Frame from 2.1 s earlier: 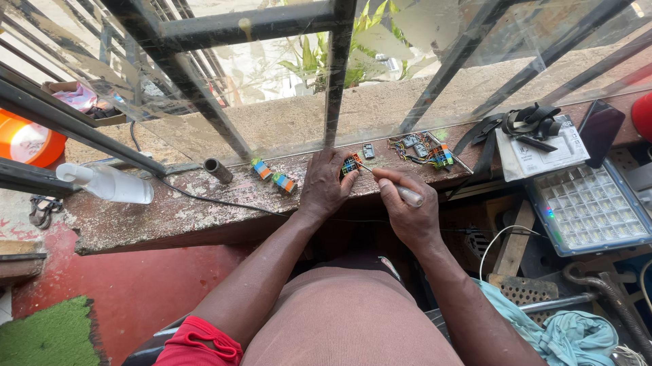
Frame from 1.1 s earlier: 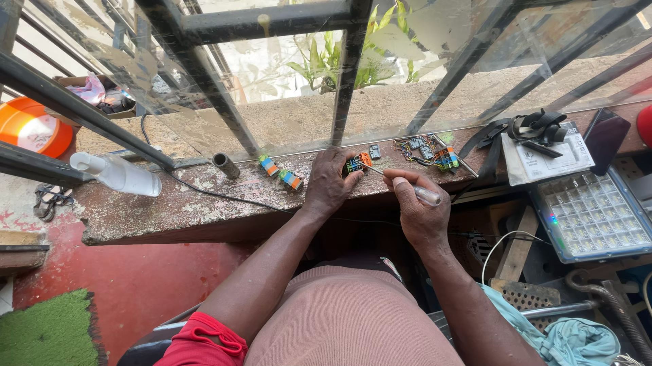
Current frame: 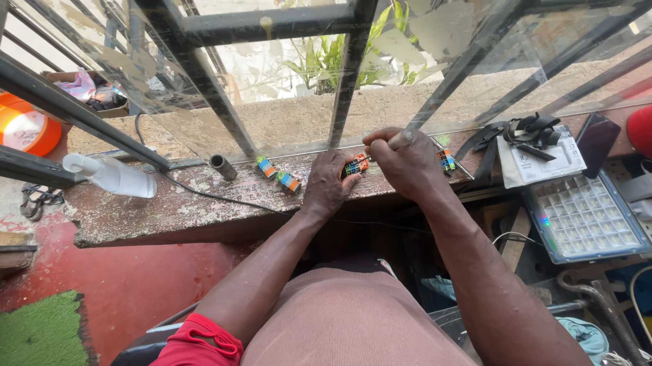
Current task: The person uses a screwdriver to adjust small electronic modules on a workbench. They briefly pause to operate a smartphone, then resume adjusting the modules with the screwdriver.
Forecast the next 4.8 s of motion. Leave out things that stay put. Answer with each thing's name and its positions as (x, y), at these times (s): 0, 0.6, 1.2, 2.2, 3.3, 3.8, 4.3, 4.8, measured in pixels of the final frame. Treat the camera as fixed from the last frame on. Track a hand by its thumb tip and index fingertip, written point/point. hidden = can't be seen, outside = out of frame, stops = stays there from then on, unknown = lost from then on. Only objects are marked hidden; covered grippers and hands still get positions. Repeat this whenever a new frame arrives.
clear-handled screwdriver: (389, 146) (400, 143) (405, 160) (410, 193) (400, 184) (404, 173) (413, 169) (434, 183)
right hand: (380, 144)/(373, 144) (382, 140)/(365, 134) (384, 158)/(372, 154) (394, 185)/(383, 176) (388, 186)/(374, 178) (389, 165)/(379, 160) (397, 161)/(385, 159) (445, 170)/(430, 170)

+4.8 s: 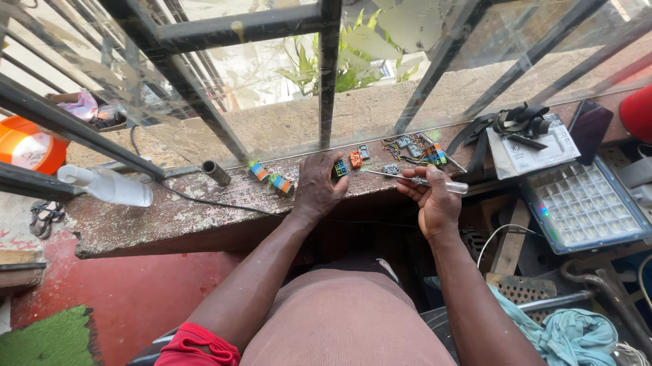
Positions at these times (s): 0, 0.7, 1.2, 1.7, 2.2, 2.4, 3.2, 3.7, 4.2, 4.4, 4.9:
clear-handled screwdriver: (423, 181) (395, 176) (394, 172) (390, 172) (367, 156) (373, 144) (373, 162) (346, 178) (379, 197) (391, 186) (390, 189)
right hand: (433, 167)/(418, 168) (380, 164)/(373, 165) (378, 163)/(371, 164) (370, 165)/(367, 167) (348, 150)/(353, 152) (350, 143)/(353, 149) (355, 155)/(348, 157) (331, 171)/(327, 164) (360, 184)/(352, 175) (379, 175)/(367, 169) (376, 178)/(365, 172)

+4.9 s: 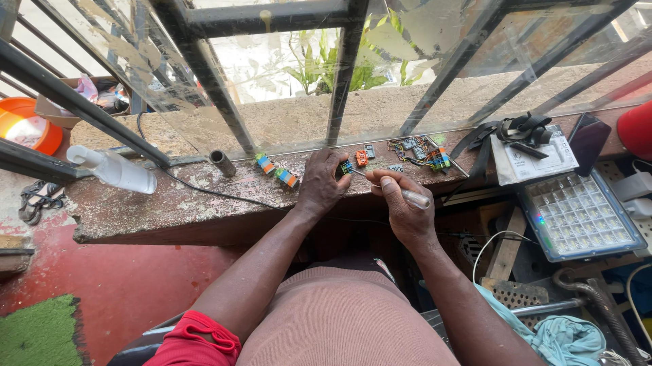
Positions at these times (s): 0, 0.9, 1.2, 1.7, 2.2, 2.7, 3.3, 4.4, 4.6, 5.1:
clear-handled screwdriver: (399, 192) (399, 194) (390, 181) (354, 214) (404, 172) (362, 193) (396, 195) (383, 205) (398, 209) (406, 206)
blue module: (347, 166) (349, 165) (348, 165) (350, 168) (349, 164) (348, 164) (351, 164) (357, 155) (350, 159) (360, 159)
left hand: (351, 177)/(346, 155) (352, 177)/(346, 155) (351, 177)/(347, 155) (351, 178)/(349, 155) (352, 178)/(351, 156) (350, 179)/(348, 156) (353, 177)/(347, 149) (351, 174)/(348, 145) (351, 174)/(344, 143) (365, 168)/(359, 159)
right hand: (386, 180)/(375, 174) (385, 182)/(374, 176) (374, 170)/(364, 167) (340, 203)/(336, 190) (388, 165)/(375, 161) (353, 185)/(347, 175) (380, 185)/(371, 176) (371, 194)/(368, 183) (385, 195)/(379, 184) (397, 191)/(389, 182)

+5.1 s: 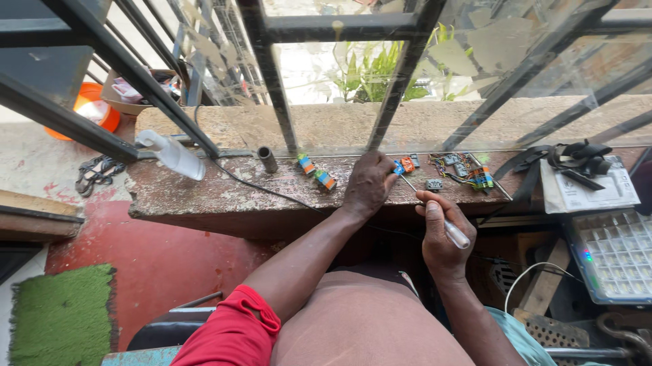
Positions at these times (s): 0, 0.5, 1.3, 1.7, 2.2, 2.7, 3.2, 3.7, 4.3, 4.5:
clear-handled screwdriver: (440, 219) (447, 215) (440, 210) (426, 211) (422, 212) (440, 215) (490, 225) (475, 213) (447, 200) (438, 194)
stacked green, blue and orange module block: (325, 179) (316, 182) (303, 187) (288, 189) stops
left hand: (399, 177)/(394, 168) (333, 192)/(348, 178) (306, 193)/(304, 174) (293, 198)/(288, 172) (314, 198)/(313, 184) (327, 176)/(329, 178) (431, 157)/(431, 161) (376, 178)/(375, 157) (366, 175)/(369, 153) (379, 181)/(366, 159)
right hand: (432, 203)/(425, 193) (444, 199)/(434, 194) (439, 195)/(427, 193) (424, 194)/(413, 194) (426, 197)/(405, 195) (447, 199)/(427, 195) (509, 211)/(481, 207) (499, 204)/(465, 197) (445, 192)/(444, 187) (441, 191)/(437, 183)

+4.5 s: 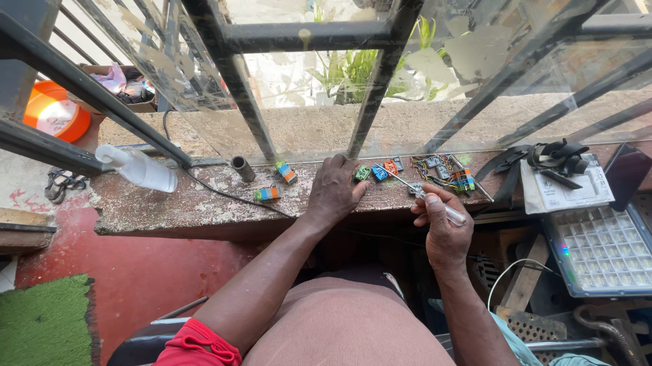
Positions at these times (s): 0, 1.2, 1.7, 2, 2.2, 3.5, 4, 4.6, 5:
clear-handled screwdriver: (428, 199) (431, 195) (428, 196) (429, 195) (426, 196) (417, 189) (408, 185) (403, 181) (394, 186)
green module: (362, 173) (363, 186) (358, 186) stops
left hand: (367, 186)/(354, 164) (355, 196)/(360, 172) (356, 187)/(356, 178) (353, 189)/(355, 178) (352, 190)/(356, 178) (348, 195)/(364, 167) (362, 202)/(354, 178) (355, 195)/(349, 184) (356, 196)/(347, 185)
right hand: (431, 197)/(426, 188) (432, 198)/(435, 186) (432, 192)/(430, 188) (432, 192)/(430, 190) (430, 192)/(429, 189) (419, 184)/(436, 175) (407, 186)/(425, 166) (401, 183)/(416, 159) (388, 189)/(396, 171)

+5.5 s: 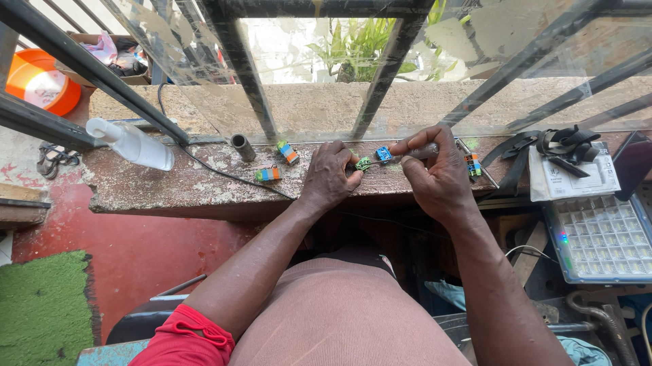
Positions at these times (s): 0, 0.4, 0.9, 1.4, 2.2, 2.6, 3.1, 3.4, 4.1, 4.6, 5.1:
clear-handled screwdriver: (410, 155) (408, 165) (412, 158) (414, 154) (422, 137) (417, 137) (421, 139) (421, 138) (422, 130) (421, 135) (446, 163)
left hand: (362, 175)/(354, 165) (366, 176)/(355, 166) (366, 175)/(356, 167) (373, 180)/(357, 170) (362, 172)/(360, 170) (360, 171)/(359, 171) (360, 170)/(359, 166) (357, 172)/(358, 168) (360, 172)/(356, 175) (355, 172)/(356, 167) (374, 182)/(365, 170)
right hand: (408, 157)/(417, 143) (404, 167)/(420, 154) (406, 160)/(418, 146) (407, 143)/(416, 142) (412, 129)/(419, 125) (409, 131)/(414, 128) (409, 132)/(415, 129) (410, 133)/(415, 130) (411, 125)/(416, 121) (411, 128)/(417, 125) (451, 149)/(457, 144)

